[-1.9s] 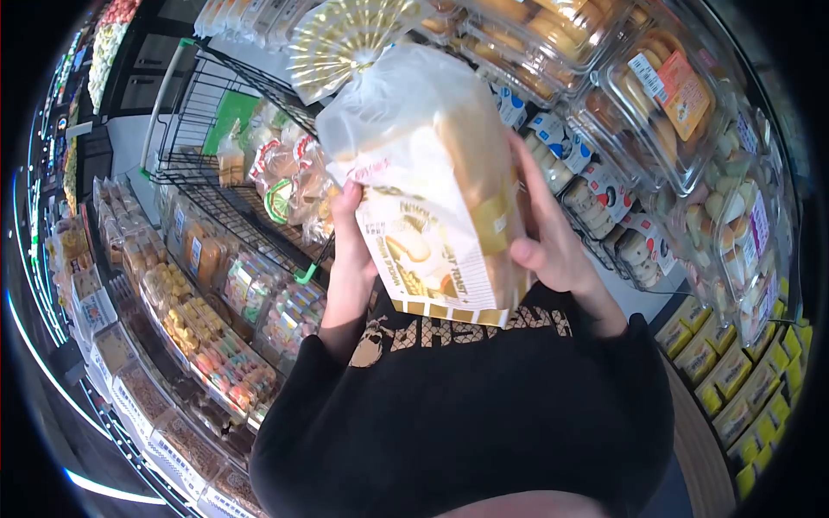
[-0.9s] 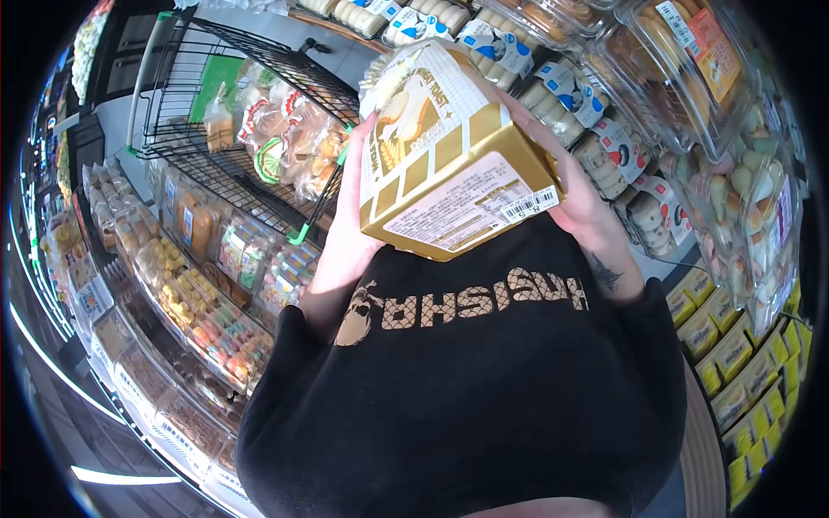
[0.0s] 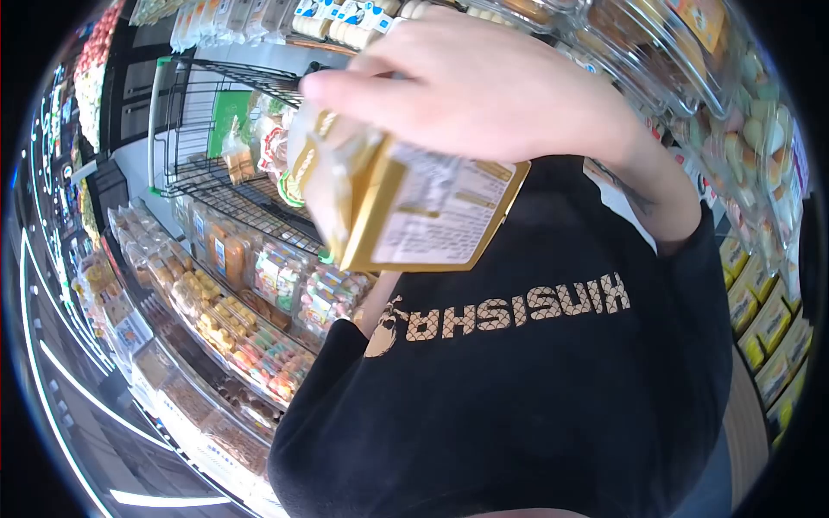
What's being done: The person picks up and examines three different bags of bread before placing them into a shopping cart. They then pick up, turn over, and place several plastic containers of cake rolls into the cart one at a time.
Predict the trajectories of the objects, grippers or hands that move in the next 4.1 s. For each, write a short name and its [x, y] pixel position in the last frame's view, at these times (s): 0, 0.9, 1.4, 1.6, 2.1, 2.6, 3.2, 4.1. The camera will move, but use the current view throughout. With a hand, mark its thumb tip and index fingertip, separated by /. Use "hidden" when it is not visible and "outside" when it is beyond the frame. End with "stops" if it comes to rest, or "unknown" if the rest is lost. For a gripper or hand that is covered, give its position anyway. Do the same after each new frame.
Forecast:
white and gold bread bag: [395, 188] [327, 170] [261, 113] [243, 101] stops
left hand: [378, 168]/[420, 140] [273, 191]/[299, 171] [216, 135]/[223, 130] [204, 120]/[204, 119] [305, 163]/[304, 155] [365, 178]/[363, 168] unknown
right hand: [337, 92]/[412, 116] [299, 188]/[306, 140] [237, 135]/[239, 119] [216, 115]/[221, 103] [329, 150]/[309, 129] [351, 164]/[345, 147] unknown

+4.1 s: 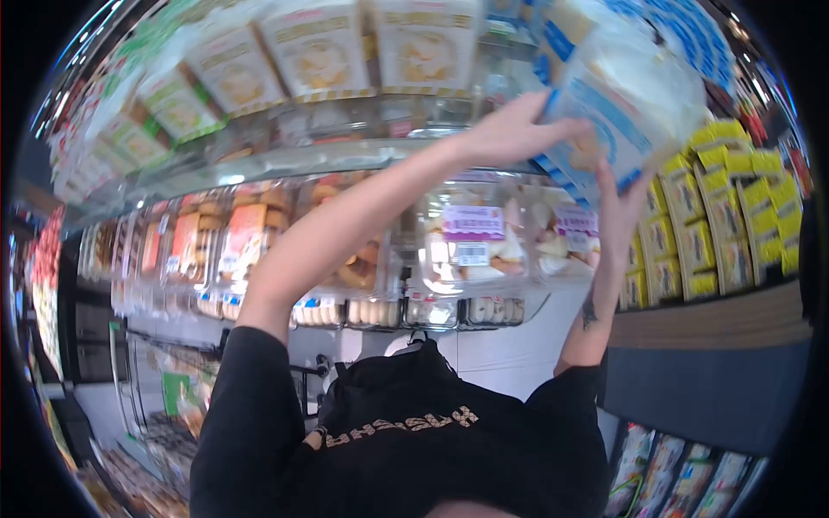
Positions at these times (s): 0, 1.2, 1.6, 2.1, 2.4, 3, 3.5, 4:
white and blue bread bag: [622, 110] [198, 449] [190, 443] [197, 442] [193, 445] [223, 433] [187, 398] [187, 395]
left hand: [589, 127]/[581, 112] [196, 460]/[201, 442] [193, 446]/[191, 425] [195, 444]/[194, 423] [195, 463]/[200, 440] [214, 442]/[216, 439] [180, 408]/[173, 412] [196, 404]/[191, 412]
right hand: [600, 159]/[644, 145] [192, 436]/[190, 419] [159, 430]/[164, 427] [161, 426]/[170, 425] [186, 442]/[174, 426] [226, 440]/[233, 424] [195, 408]/[194, 404] [194, 403]/[189, 390]

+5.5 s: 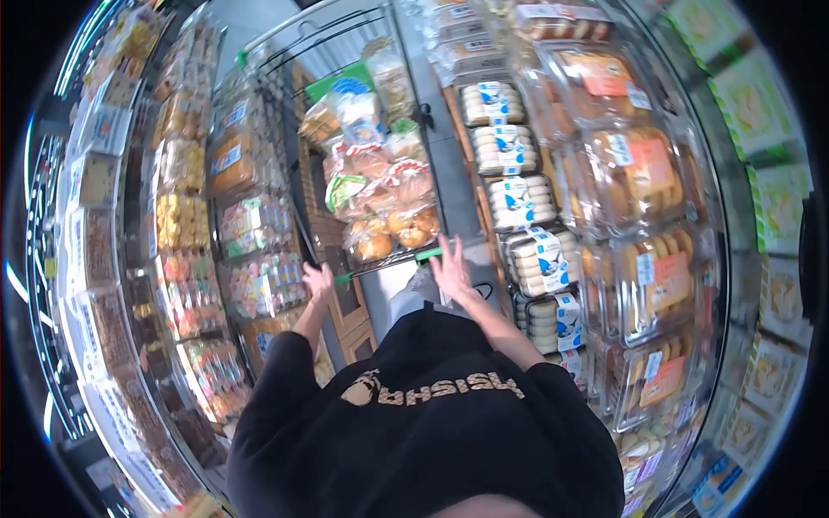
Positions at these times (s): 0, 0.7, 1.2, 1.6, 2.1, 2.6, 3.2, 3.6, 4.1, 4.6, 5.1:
black and green shopping cart: [363, 155] [366, 156] [365, 134] [362, 123] [351, 108] [345, 96] [345, 70] [341, 54] [340, 39] [343, 26] [344, 12]
left hand: [327, 267]/[307, 261] [318, 258]/[312, 257] [322, 226]/[318, 223] [321, 206]/[318, 202] [311, 188]/[308, 187] [308, 169]/[301, 171] [307, 129]/[300, 125] [307, 109]/[303, 105] [305, 92]/[295, 90] [344, 53]/[342, 59] [343, 38]/[340, 46]
right hand: [433, 258]/[443, 235] [429, 215]/[437, 194] [428, 176]/[436, 154] [426, 153]/[429, 134] [410, 145]/[418, 134] [402, 122]/[408, 117] [399, 92]/[409, 85] [392, 68]/[401, 57] [383, 51]/[393, 42] [375, 32]/[386, 25] [372, 21]/[372, 20]

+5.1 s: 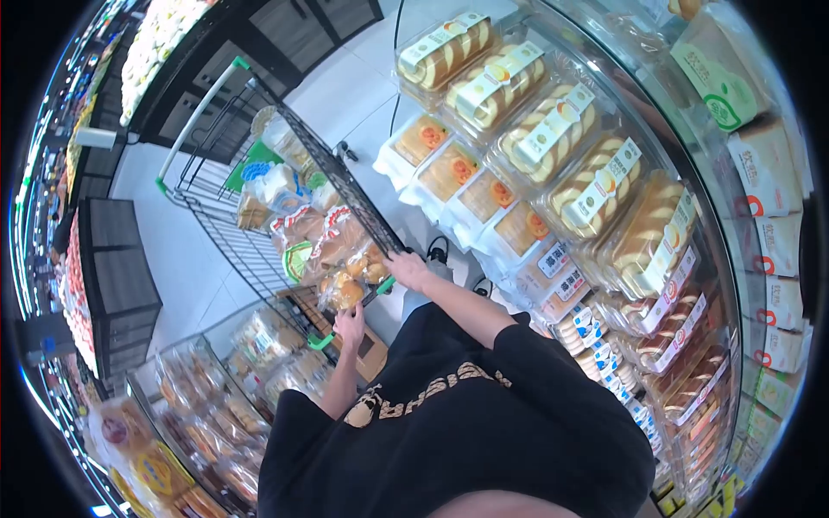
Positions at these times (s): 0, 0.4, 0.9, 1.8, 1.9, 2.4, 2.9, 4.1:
black and green shopping cart: [285, 214] [275, 195] [272, 180] [272, 180] [272, 180] [272, 180] [272, 180] [279, 213]
clear box of cake rolls: [444, 52] [444, 52] [444, 52] [441, 54] [430, 64] [382, 140] [376, 240] [444, 317]
left hand: [360, 304]/[358, 310] [333, 279]/[333, 294] [366, 94]/[371, 89] [403, 61]/[383, 67] [392, 70]/[378, 75] [353, 161]/[360, 145] [345, 218]/[334, 181] [357, 285]/[344, 266]
right hand: [396, 271]/[385, 260] [373, 257]/[362, 248] [401, 118]/[415, 116] [417, 104]/[416, 106] [420, 112]/[420, 115] [368, 170]/[404, 150] [380, 224]/[378, 207] [452, 349]/[468, 309]

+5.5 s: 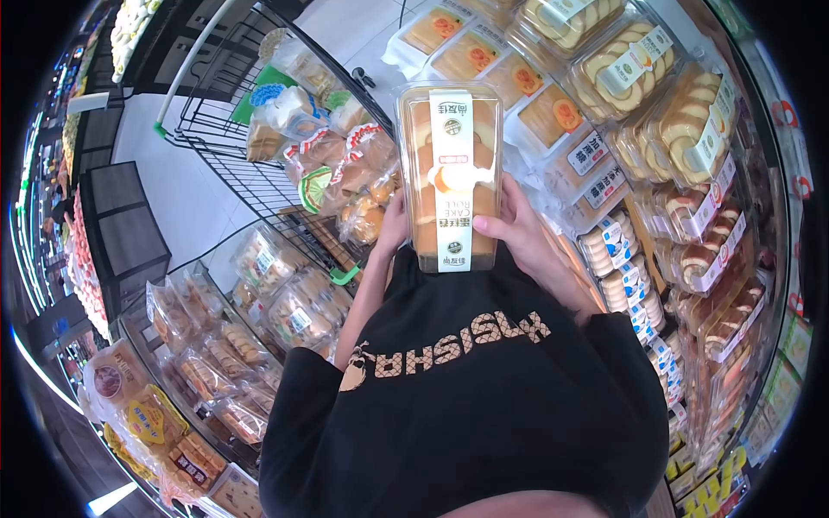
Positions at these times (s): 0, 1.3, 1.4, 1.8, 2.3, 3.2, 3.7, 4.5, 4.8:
clear box of cake rolls: [451, 177] [448, 197] [448, 197] [436, 192] [324, 171] [293, 166] stops
clear box of cake rolls: [697, 127] [697, 127] [697, 127] [697, 127] [697, 127] [697, 127] [697, 127] [691, 124] [678, 131]
left hand: [423, 202]/[422, 189] [409, 223]/[402, 171] [403, 192]/[406, 172] [395, 193]/[391, 171] [307, 188]/[310, 192] [316, 189]/[302, 193] [398, 187]/[394, 177] [682, 133]/[666, 114] [662, 136]/[641, 116]
right hand: [474, 220]/[479, 178] [460, 251]/[482, 178] [464, 230]/[480, 179] [447, 212]/[460, 176] [317, 168]/[335, 149] [333, 201]/[333, 192] [435, 193]/[432, 180] [685, 183]/[708, 181] [693, 206]/[688, 192]

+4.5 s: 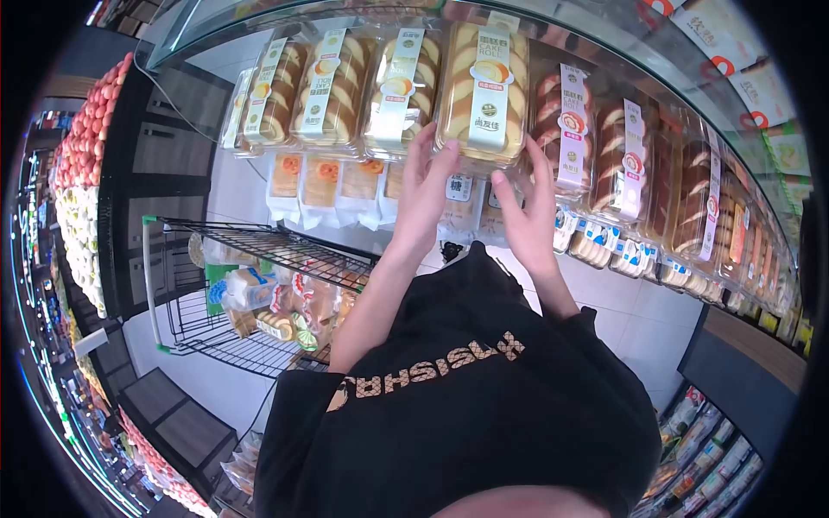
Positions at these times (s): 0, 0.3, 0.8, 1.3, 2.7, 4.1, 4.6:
clear box of cake rolls: [484, 93] [476, 116] [419, 190] [368, 243] [366, 265] stops
left hand: [450, 143]/[440, 127] [424, 176]/[416, 158] [416, 276]/[394, 221] [371, 310]/[340, 269] [370, 310]/[345, 281] stops
right hand: [496, 176]/[530, 139] [520, 190]/[523, 166] [463, 263]/[463, 201] [406, 306]/[401, 232] [400, 308]/[395, 248] stops

